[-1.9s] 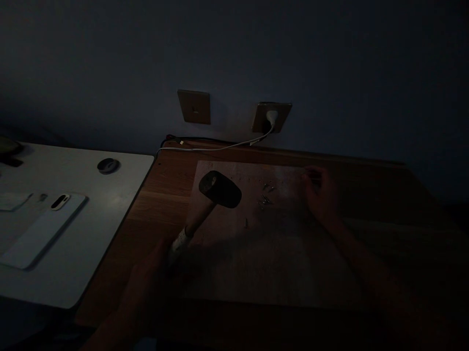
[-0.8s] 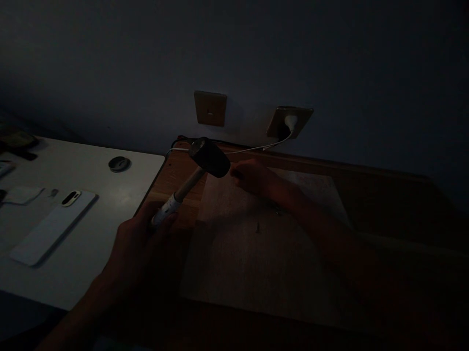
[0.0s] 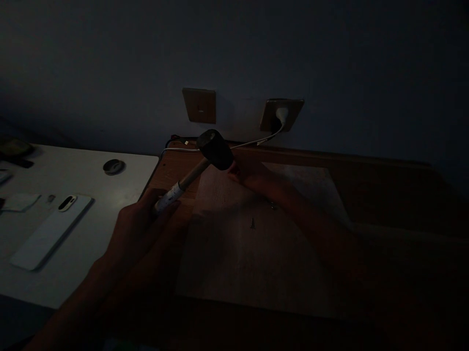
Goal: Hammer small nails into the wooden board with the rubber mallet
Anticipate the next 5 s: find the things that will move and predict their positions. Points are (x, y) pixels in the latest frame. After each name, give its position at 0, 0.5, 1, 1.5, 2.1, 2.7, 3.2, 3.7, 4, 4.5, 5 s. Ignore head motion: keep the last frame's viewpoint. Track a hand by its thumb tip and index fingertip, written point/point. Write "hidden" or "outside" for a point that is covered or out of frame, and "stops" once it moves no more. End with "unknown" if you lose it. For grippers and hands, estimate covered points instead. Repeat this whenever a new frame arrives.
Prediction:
rubber mallet with wooden handle: (191, 176) (200, 180) (197, 178) (194, 180) (195, 179) (195, 179) (195, 181) (207, 180) (214, 181) (215, 180) (210, 179)
left hand: (175, 204)/(168, 201) (180, 206)/(175, 199) (182, 203)/(176, 199) (180, 205)/(174, 200) (179, 205)/(175, 199) (179, 205)/(176, 198) (181, 206)/(176, 200) (188, 204)/(181, 199) (194, 204)/(189, 199) (197, 204)/(193, 197) (192, 204)/(188, 198)
right hand: (229, 176)/(222, 168) (270, 181)/(261, 176) (275, 188)/(270, 190) (247, 177)/(241, 178) (246, 176)/(237, 176) (243, 178)/(233, 177) (242, 179)/(235, 177) (236, 180)/(235, 167) (262, 176)/(257, 159) (282, 193)/(273, 189) (251, 178)/(245, 174)

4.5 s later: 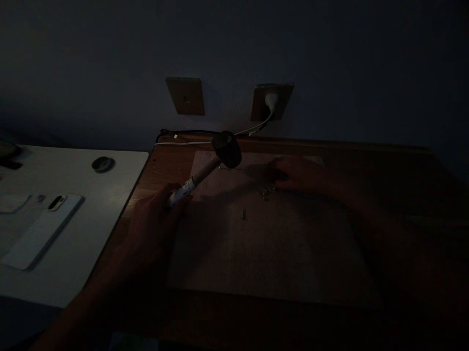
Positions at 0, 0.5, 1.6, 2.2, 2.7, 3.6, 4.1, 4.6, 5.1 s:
rubber mallet with wooden handle: (204, 173) (199, 173) (201, 174) (213, 173) (206, 172) (203, 173) (217, 170) (226, 172) (219, 173)
left hand: (185, 198)/(182, 191) (181, 198)/(178, 193) (183, 198)/(179, 193) (193, 195)/(187, 188) (188, 196)/(183, 191) (188, 198)/(184, 196) (197, 194)/(191, 189) (208, 194)/(201, 188) (202, 198)/(197, 193)
right hand: (274, 183)/(265, 180) (242, 170)/(236, 166) (239, 169)/(235, 161) (263, 169)/(255, 151) (265, 180)/(257, 175) (251, 170)/(238, 160) (248, 170)/(242, 159) (268, 189)/(257, 183) (273, 191)/(256, 190)

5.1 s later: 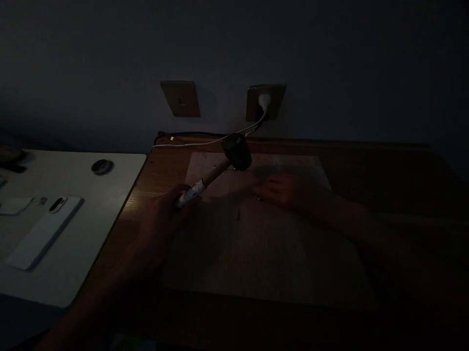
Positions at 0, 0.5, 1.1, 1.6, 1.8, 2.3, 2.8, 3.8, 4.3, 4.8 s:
rubber mallet with wooden handle: (213, 175) (211, 176) (217, 175) (232, 172) (232, 171) (217, 171) (216, 171) (216, 171) (223, 171) (244, 170)
left hand: (196, 199)/(192, 194) (193, 201)/(190, 198) (197, 200)/(194, 195) (211, 192)/(206, 183) (211, 191)/(206, 182) (199, 192)/(193, 185) (197, 193)/(193, 186) (196, 194)/(192, 187) (205, 192)/(198, 186) (221, 189)/(215, 178)
right hand: (268, 192)/(251, 191) (257, 169)/(253, 163) (256, 171)/(252, 164) (274, 174)/(272, 158) (275, 179)/(270, 172) (266, 197)/(249, 200) (259, 198)/(250, 204) (270, 173)/(261, 173) (269, 172)/(262, 160) (286, 172)/(289, 147)

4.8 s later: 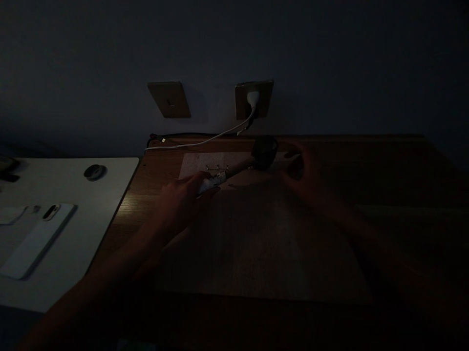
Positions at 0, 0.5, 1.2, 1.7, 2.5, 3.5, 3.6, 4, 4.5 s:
rubber mallet with wooden handle: (236, 169) (221, 161) (217, 167) (214, 170) (250, 163) (222, 160) (222, 160) (230, 162) (243, 163)
left hand: (213, 189)/(207, 178) (204, 186)/(197, 179) (197, 191)/(191, 182) (195, 192)/(189, 185) (228, 183)/(224, 172) (203, 184)/(197, 177) (203, 184)/(198, 177) (209, 184)/(203, 177) (221, 184)/(215, 176)
right hand: (278, 169)/(279, 144) (243, 191)/(229, 186) (276, 167)/(271, 166) (276, 169)/(271, 168) (291, 173)/(294, 152) (263, 193)/(251, 194) (280, 173)/(272, 172) (292, 171)/(285, 172) (288, 167)/(284, 160)

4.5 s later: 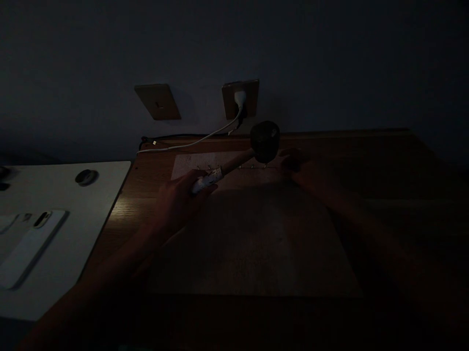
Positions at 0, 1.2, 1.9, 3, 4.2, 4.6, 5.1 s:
rubber mallet with wooden handle: (234, 163) (254, 206) (281, 216) stops
light wooden board: (240, 214) (240, 214) (241, 213) (385, 206) (263, 203) (259, 202) (259, 202)
left hand: (212, 185)/(206, 177) (218, 230)/(231, 212) (163, 240)/(169, 219) (325, 292)/(334, 253) (182, 292)/(199, 263) (204, 234)/(213, 220) (192, 227)/(204, 198)
right hand: (279, 165)/(275, 159) (322, 187)/(330, 169) (324, 254)/(325, 226) unknown

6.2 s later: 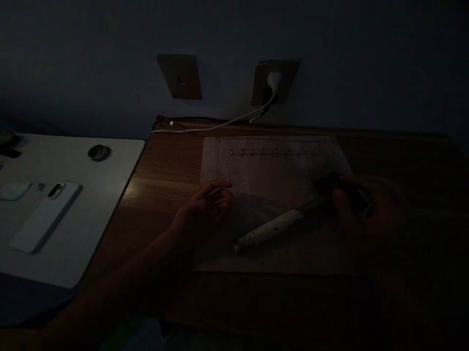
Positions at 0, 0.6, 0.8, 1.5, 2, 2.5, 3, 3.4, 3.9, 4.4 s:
left hand: (216, 213)/(228, 188) (217, 216)/(229, 188) (215, 217)/(228, 189) (214, 218)/(229, 189) (213, 218)/(228, 189) (216, 220)/(229, 189) (217, 219)/(229, 189) (226, 213)/(234, 191) (245, 137)/(251, 132) (225, 152)/(228, 149)
right hand: (333, 191)/(338, 179) (334, 190)/(338, 179) (334, 191)/(338, 179) (335, 191)/(339, 179) (335, 191)/(338, 181) (334, 191)/(337, 181) (334, 192)/(337, 181) (340, 187)/(340, 178) (334, 123)/(339, 133) (320, 141)/(319, 146)

